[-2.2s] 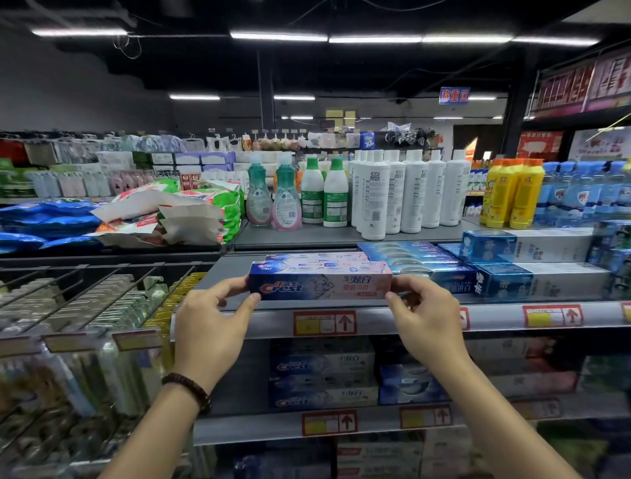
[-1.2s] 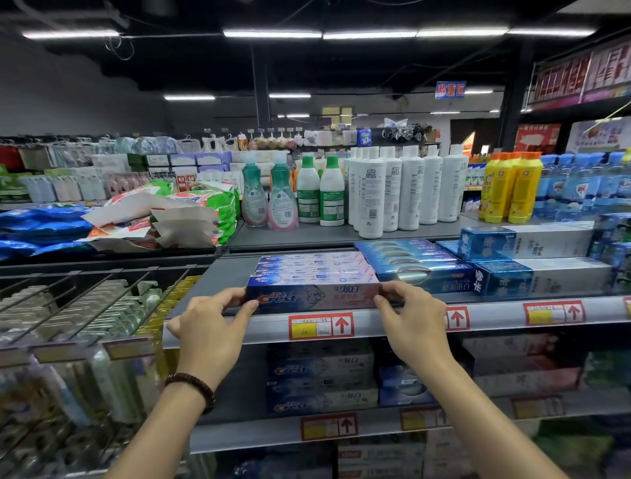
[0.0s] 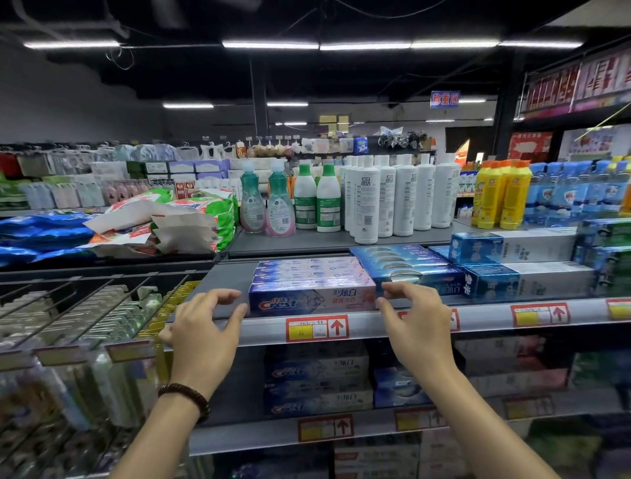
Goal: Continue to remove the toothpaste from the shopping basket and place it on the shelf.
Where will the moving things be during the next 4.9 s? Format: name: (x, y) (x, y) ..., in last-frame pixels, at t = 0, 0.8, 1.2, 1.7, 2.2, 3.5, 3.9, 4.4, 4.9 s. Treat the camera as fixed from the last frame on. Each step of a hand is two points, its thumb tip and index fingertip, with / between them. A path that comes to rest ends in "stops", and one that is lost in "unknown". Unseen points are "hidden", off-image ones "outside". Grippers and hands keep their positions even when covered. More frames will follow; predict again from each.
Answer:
left hand: (243, 306)/(239, 298) (263, 345)/(263, 355) (289, 415)/(289, 427) (368, 454)/(369, 466) outside outside outside outside outside
right hand: (379, 301)/(382, 290) (387, 340)/(384, 354) (388, 413)/(382, 422) (451, 458)/(445, 464) outside outside outside outside outside

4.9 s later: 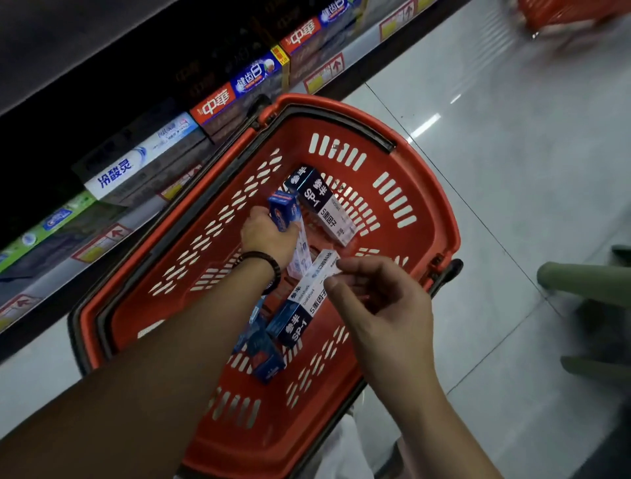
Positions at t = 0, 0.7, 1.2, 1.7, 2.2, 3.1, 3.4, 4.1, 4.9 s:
blue and pink Crest toothpaste box: (292, 233) (290, 237) (272, 228) (227, 213) outside hidden hidden hidden hidden
left hand: (295, 221)/(271, 216) (292, 231)/(274, 222) (272, 227)/(255, 207) (205, 208)/(177, 187) unknown
right hand: (330, 283)/(340, 272) (323, 314)/(332, 302) (298, 322)/(307, 309) (257, 307)/(267, 289) unknown

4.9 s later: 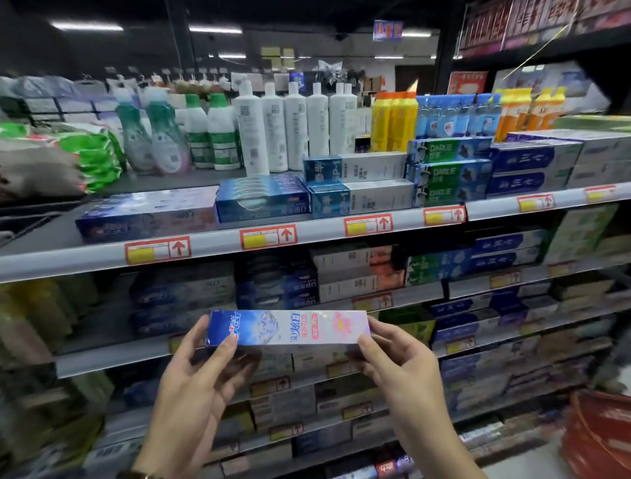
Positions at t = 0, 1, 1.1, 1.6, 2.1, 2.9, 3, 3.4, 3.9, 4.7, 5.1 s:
blue and pink Crest toothpaste box: (288, 328) (128, 305) (123, 303) (127, 291) (119, 287) (110, 280) (111, 275) (104, 225) (120, 170) (148, 186) (149, 188)
left hand: (231, 342)/(220, 315) (62, 337)/(59, 300) (59, 336)/(53, 302) (51, 321)/(51, 290) (29, 306)/(42, 289) (25, 303)/(26, 287) (30, 296)/(25, 280) (40, 260)/(20, 240) (55, 197)/(40, 178) (80, 200)/(82, 189) (77, 203)/(83, 193)
right hand: (363, 339)/(365, 321) (210, 305)/(217, 288) (206, 302)/(213, 284) (214, 295)/(216, 270) (203, 299)/(203, 267) (201, 283)/(206, 271) (204, 281)/(203, 269) (200, 229)/(193, 214) (205, 177)/(196, 166) (220, 187)/(214, 184) (220, 187)/(216, 184)

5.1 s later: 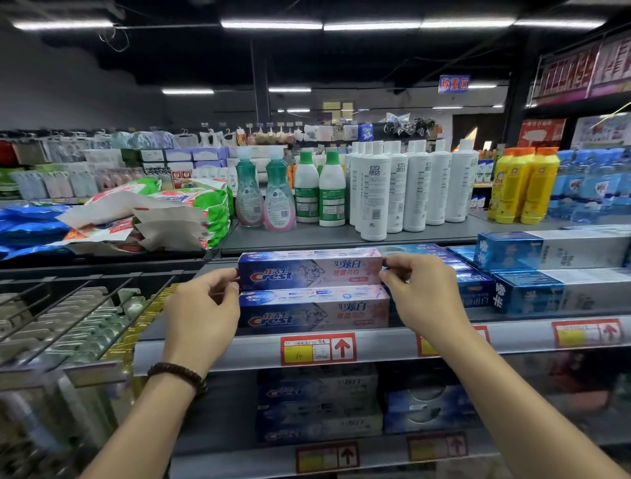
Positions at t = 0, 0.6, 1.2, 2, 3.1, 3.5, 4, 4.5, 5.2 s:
left hand: (231, 282)/(236, 270) (233, 282)/(236, 271) (235, 277)/(226, 259) (360, 334)/(355, 330) outside outside outside outside outside
right hand: (386, 269)/(379, 264) (386, 268)/(381, 262) (401, 270)/(395, 264) (440, 332)/(437, 328) outside outside outside outside outside

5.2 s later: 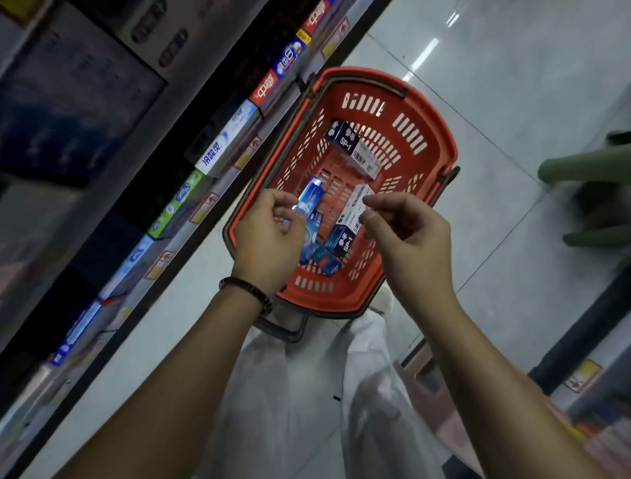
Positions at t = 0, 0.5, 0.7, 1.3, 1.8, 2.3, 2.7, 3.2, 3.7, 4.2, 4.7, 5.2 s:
shiny blue White Now toothpaste box: (311, 233) (311, 233) (311, 233) (311, 233) (307, 233) (306, 213) (305, 190) (303, 92) hidden hidden hidden hidden
left hand: (298, 210)/(294, 203) (310, 222)/(305, 216) (311, 229)/(303, 226) (315, 250)/(296, 233) (316, 245)/(300, 240) (311, 238)/(296, 227) (308, 222)/(292, 206) (288, 148)/(262, 93) unknown
right hand: (369, 210)/(367, 204) (363, 220)/(361, 215) (361, 224)/(359, 218) (359, 237)/(357, 228) (364, 236)/(363, 227) (373, 243)/(370, 235) (380, 213)/(377, 205) (400, 107)/(399, 68) unknown

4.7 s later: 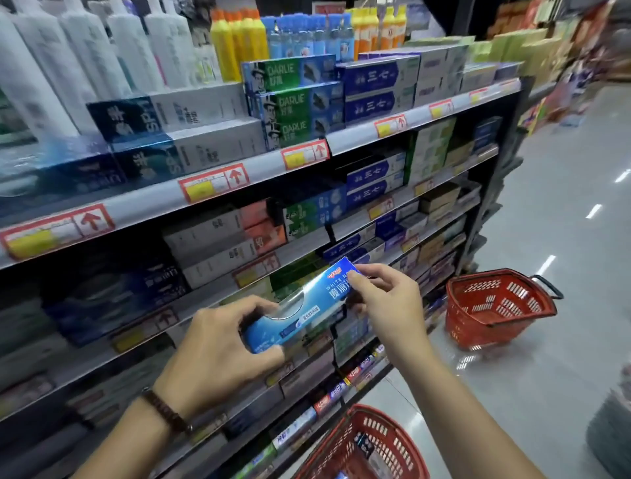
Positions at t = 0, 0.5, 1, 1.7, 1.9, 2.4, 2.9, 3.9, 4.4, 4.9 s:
shiny blue White Now toothpaste box: (302, 307) (245, 282) (118, 261) outside (6, 192) (19, 184) (15, 181) (30, 186) (26, 185) (15, 184)
left hand: (279, 355)/(280, 319) (197, 331)/(176, 294) (21, 326)/(15, 301) outside outside outside outside outside outside outside
right hand: (350, 273)/(349, 273) (307, 251)/(307, 255) (207, 227)/(209, 239) (106, 190)/(101, 170) (110, 180)/(109, 163) (110, 171)/(114, 154) (113, 178)/(108, 139) (118, 181)/(110, 159) (116, 183)/(104, 158) (116, 185)/(118, 159)

